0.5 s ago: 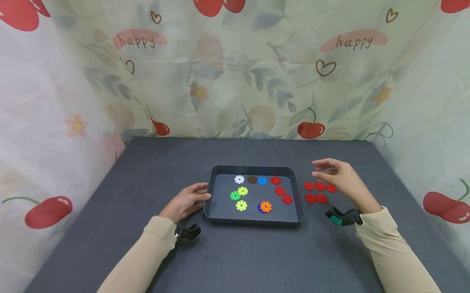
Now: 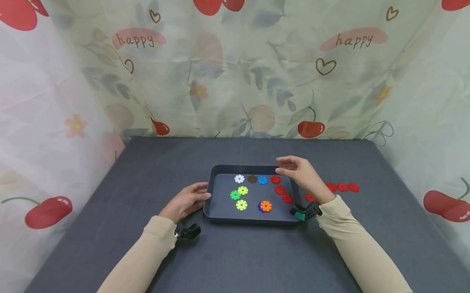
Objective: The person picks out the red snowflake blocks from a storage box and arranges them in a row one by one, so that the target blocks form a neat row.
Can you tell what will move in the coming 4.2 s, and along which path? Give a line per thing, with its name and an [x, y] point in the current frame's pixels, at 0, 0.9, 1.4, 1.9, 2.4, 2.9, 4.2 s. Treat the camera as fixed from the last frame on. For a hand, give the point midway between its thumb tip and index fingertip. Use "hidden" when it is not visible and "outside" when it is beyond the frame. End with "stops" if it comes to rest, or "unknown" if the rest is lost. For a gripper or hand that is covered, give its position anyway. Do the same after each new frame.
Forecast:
red snowflake block: [275, 179] [272, 182] [270, 183] [270, 182] [271, 183] [273, 178] [340, 181]
right hand: [276, 165] [268, 181] [267, 182] [267, 182] [267, 182] [268, 178] [332, 179]

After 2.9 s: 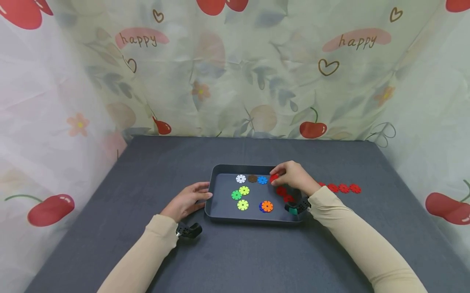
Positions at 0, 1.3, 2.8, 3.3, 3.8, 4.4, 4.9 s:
red snowflake block: [275, 178] [342, 182] [335, 198] stops
right hand: [270, 178] [333, 180] [329, 198] [328, 198] [329, 196] [309, 173] [275, 182]

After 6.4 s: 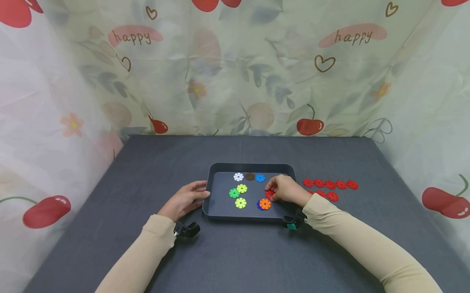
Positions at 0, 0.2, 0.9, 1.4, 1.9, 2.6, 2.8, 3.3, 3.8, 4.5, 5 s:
red snowflake block: [270, 194] [269, 194] [271, 191] [290, 173] [323, 169] [347, 188] [346, 192] [345, 195] stops
right hand: [268, 194] [267, 195] [267, 191] [285, 173] [316, 168] [339, 186] [338, 190] [337, 195] [338, 195] [339, 193] [325, 174]

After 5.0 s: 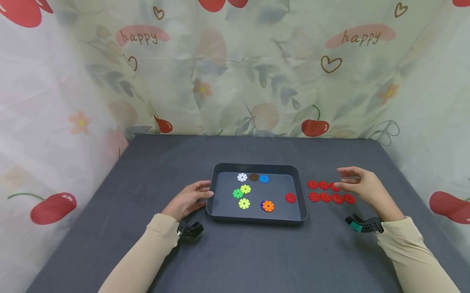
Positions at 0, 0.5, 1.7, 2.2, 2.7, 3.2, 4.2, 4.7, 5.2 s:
red snowflake block: [291, 198] [291, 198] [283, 199] [278, 203] [276, 205] [276, 204] [307, 184] [347, 181] [362, 191]
right hand: [330, 176] [293, 180] [275, 194] [274, 202] [274, 204] [274, 204] [304, 183] [341, 179] [356, 189]

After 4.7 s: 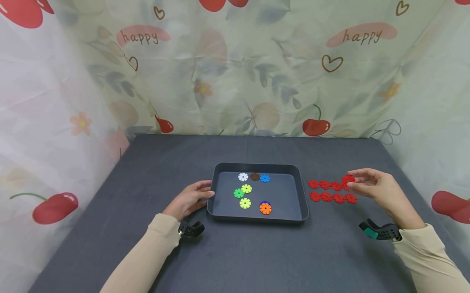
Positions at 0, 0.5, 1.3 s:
red snowflake block: [348, 181] [364, 190] hidden
right hand: [342, 178] [357, 189] unknown

